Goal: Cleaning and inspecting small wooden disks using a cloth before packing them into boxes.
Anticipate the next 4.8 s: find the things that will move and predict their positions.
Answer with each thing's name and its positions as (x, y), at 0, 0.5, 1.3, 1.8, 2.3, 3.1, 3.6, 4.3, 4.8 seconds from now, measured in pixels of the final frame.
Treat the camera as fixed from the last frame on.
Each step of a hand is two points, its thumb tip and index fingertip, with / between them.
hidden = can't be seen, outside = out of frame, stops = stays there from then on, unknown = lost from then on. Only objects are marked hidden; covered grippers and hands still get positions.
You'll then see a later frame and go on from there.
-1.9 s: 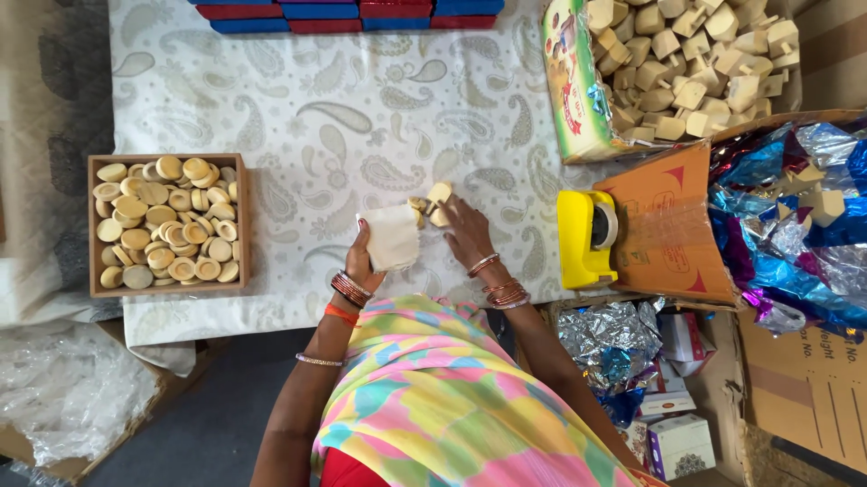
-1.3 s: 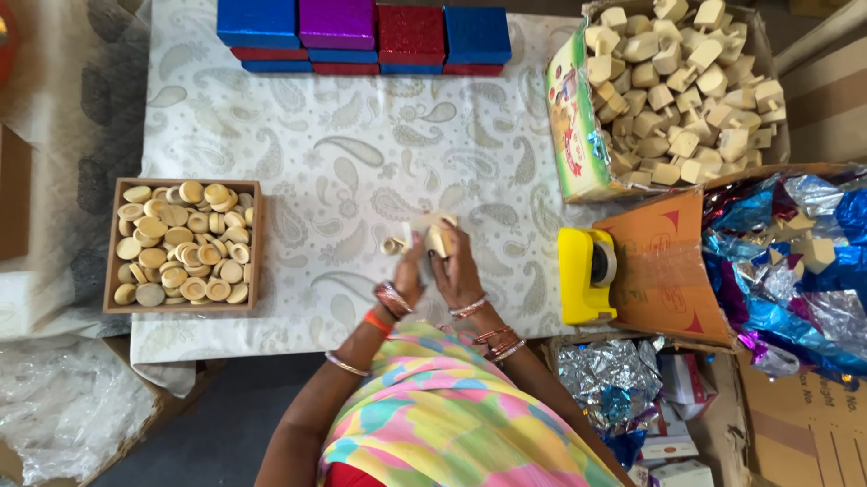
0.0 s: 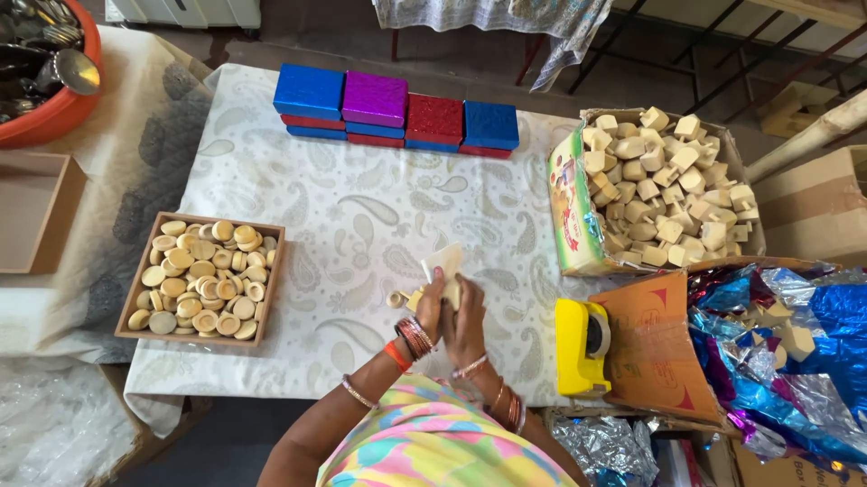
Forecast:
white cloth: (442, 264) (439, 260) (457, 281) (441, 283) (432, 273) (453, 314) (454, 290) (453, 285) (451, 271)
wooden spinning top (dreidel): (451, 291) (446, 292) (496, 257) hidden hidden (441, 314) (436, 295) (443, 264) (444, 260)
left hand: (440, 273)/(467, 276) (434, 271)/(459, 278) (447, 283)/(465, 278) (419, 289)/(440, 292) (422, 285)/(441, 283) (439, 288)/(448, 293) (446, 303)/(436, 280) (437, 267)/(439, 249) (430, 260)/(446, 249)
right hand: (449, 292)/(463, 270) (445, 297)/(454, 273) (487, 263)/(503, 245) (428, 317)/(430, 287) (436, 310)/(436, 284) (458, 299)/(446, 299) (455, 301)/(449, 292) (452, 303)/(443, 287) (456, 287)/(453, 271)

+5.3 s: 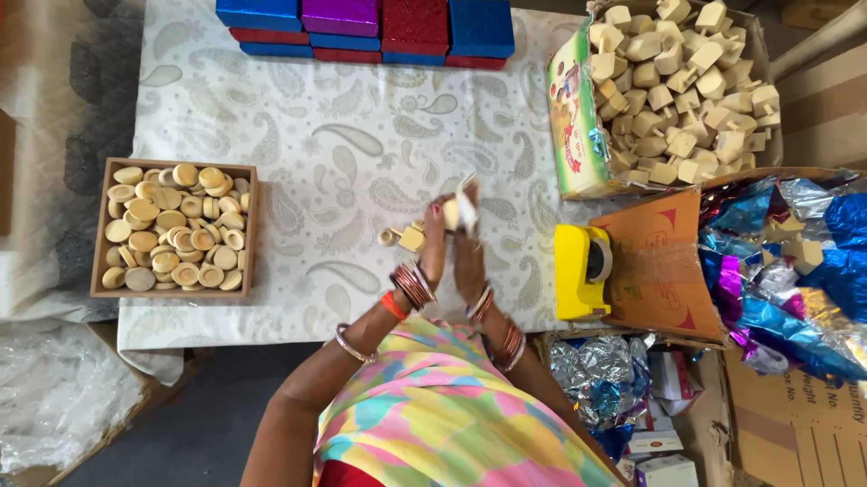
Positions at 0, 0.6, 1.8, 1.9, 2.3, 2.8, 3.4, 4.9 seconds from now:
white cloth: (466, 207) (472, 193) (463, 233) (471, 224) (463, 232) (464, 226) (470, 213) (460, 222)
wooden spinning top (dreidel): (452, 214) (455, 218) (445, 210) (450, 212) (447, 206) (447, 209) (454, 234) (448, 219)
left hand: (434, 210)/(448, 198) (430, 210)/(455, 198) (452, 220)/(441, 198) (454, 224)/(444, 201) (453, 221)/(441, 195) (448, 217)/(447, 203) (460, 244)/(439, 215) (440, 229)/(443, 218)
right hand: (469, 225)/(463, 210) (467, 216)/(461, 205) (464, 247)/(447, 246) (466, 244)/(446, 234) (463, 242)/(461, 219) (459, 241)/(470, 203) (472, 231)/(470, 220) (455, 238)/(460, 204)

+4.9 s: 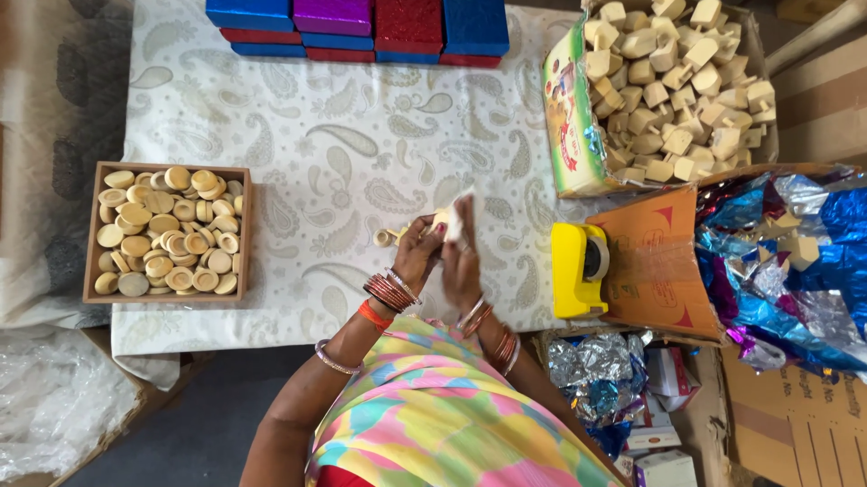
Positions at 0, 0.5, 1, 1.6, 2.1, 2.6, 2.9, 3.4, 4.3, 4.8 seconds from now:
white cloth: (452, 222) (457, 222) (450, 226) (464, 207) (453, 220) (447, 210) (446, 229) (435, 235) (461, 230) (462, 225)
wooden spinning top (dreidel): (442, 219) (438, 221) (436, 218) (455, 226) (455, 229) (454, 232) (440, 210) (427, 208) (439, 220) (450, 226)
left hand: (434, 229)/(436, 218) (442, 237)/(439, 221) (439, 235)/(429, 212) (455, 243)/(449, 217) (453, 247)/(454, 223) (457, 244)/(454, 217) (440, 230)/(436, 204) (430, 236)/(417, 201) (445, 228)/(434, 219) (450, 249)/(449, 218)
right hand: (448, 238)/(452, 205) (459, 240)/(446, 230) (451, 245)/(455, 207) (467, 232)/(466, 215) (464, 230)/(453, 199) (472, 219)/(455, 203) (452, 252)/(465, 212) (454, 262)/(454, 210) (458, 237)/(464, 227) (463, 226)/(451, 224)

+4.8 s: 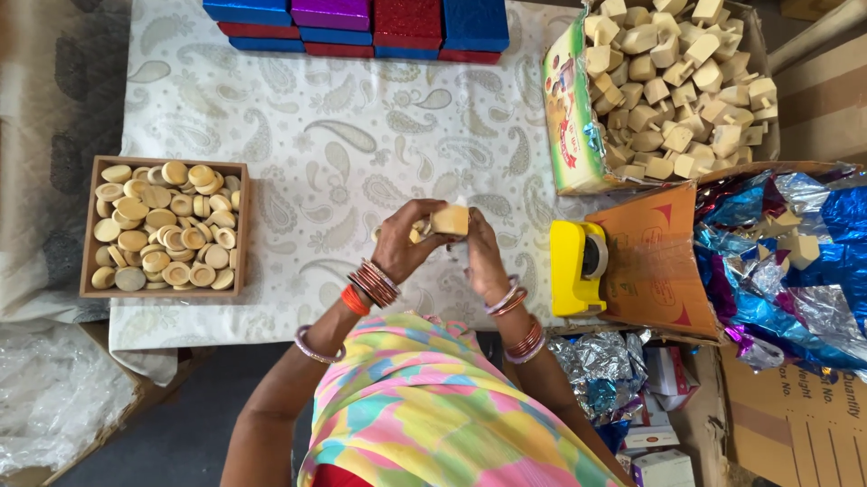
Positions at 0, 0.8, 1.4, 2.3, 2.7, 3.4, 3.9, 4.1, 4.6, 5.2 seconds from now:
white cloth: (461, 219) (462, 210) (461, 217) (474, 207) (469, 198) (460, 227) (448, 226) (464, 206) (464, 207) (473, 202)
wooden spinning top (dreidel): (450, 221) (446, 218) (439, 208) (459, 227) (462, 228) (438, 204) (432, 202) (452, 220) (457, 229) (461, 228)
left hand: (450, 243)/(448, 212) (446, 234)/(436, 209) (447, 223)/(435, 207) (464, 239)/(451, 216) (464, 238)/(453, 220) (442, 212)/(437, 201) (433, 210)/(432, 202) (447, 228)/(445, 215) (453, 236)/(447, 222) (453, 232)/(457, 214)
right hand: (463, 221)/(450, 219) (494, 238)/(470, 211) (463, 240)/(454, 219) (470, 226)/(457, 231) (487, 223)/(459, 215) (462, 244)/(442, 233) (449, 242)/(444, 225) (466, 227)/(466, 211) (471, 228)/(471, 218) (480, 221)/(460, 228)

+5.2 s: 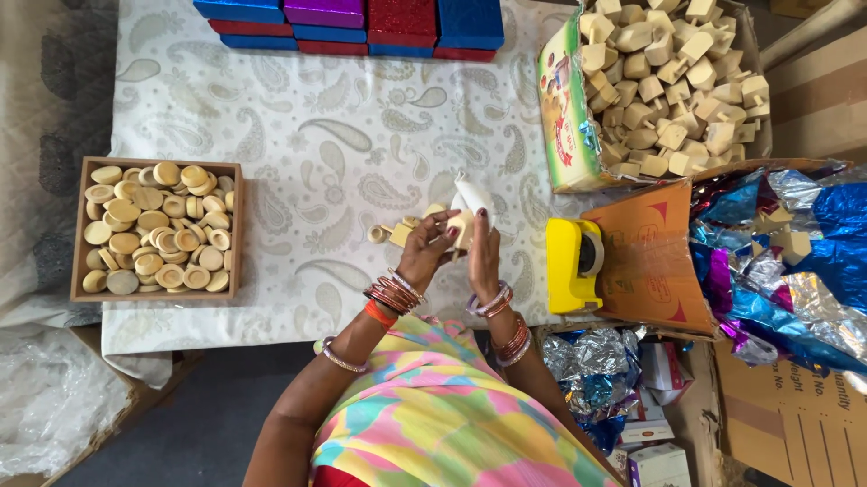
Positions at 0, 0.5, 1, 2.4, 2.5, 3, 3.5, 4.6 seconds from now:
wooden spinning top (dreidel): (461, 227) (467, 229) (465, 225) (448, 217) (455, 222) (458, 228) (456, 234) (453, 206)
left hand: (453, 232)/(457, 214) (463, 240)/(463, 219) (456, 231)/(457, 214) (435, 218)/(440, 204) (444, 224)/(450, 209) (453, 233)/(456, 212) (452, 234)/(456, 223) (446, 213)/(445, 199)
right hand: (479, 221)/(459, 227) (486, 222)/(460, 231) (481, 223)/(467, 241) (464, 227)/(453, 219) (474, 217)/(451, 227) (474, 220)/(457, 231) (472, 220)/(456, 219) (466, 215)/(449, 213)

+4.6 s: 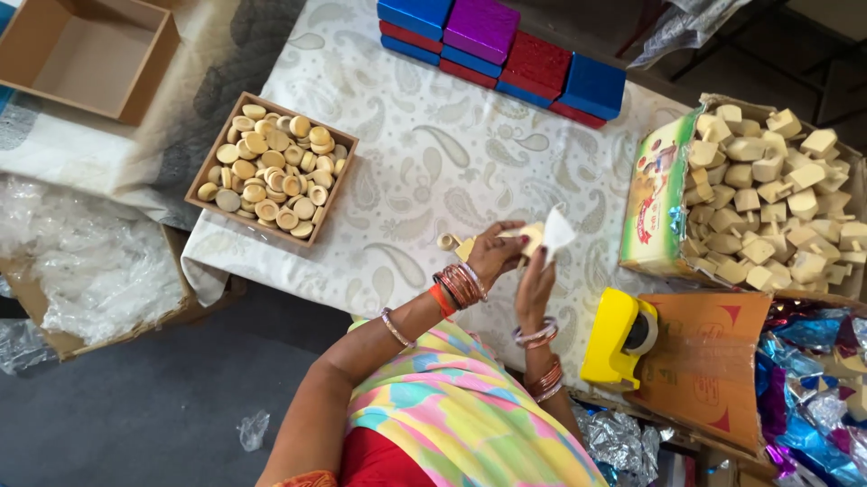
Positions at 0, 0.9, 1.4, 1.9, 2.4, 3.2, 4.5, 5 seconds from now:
white cloth: (557, 233) (563, 237) (559, 241) (559, 234) (565, 238) (565, 247) (533, 245) (525, 245)
wooden spinning top (dreidel): (532, 238) (538, 255) (535, 247) (534, 249) (540, 258) (540, 250) (515, 228) (508, 231)
left hand: (524, 242)/(527, 229) (530, 256)/(538, 242) (528, 252)/(536, 238) (529, 253)/(533, 244) (537, 263)/(541, 251) (530, 245)/(532, 236) (513, 233)/(517, 228) (505, 234)/(514, 220)
right hand: (541, 250)/(523, 244) (554, 255)/(534, 251) (544, 256)/(535, 246) (550, 255)/(529, 252) (561, 261)/(534, 267) (545, 269)/(529, 262) (522, 256)/(526, 235) (519, 258)/(521, 239)

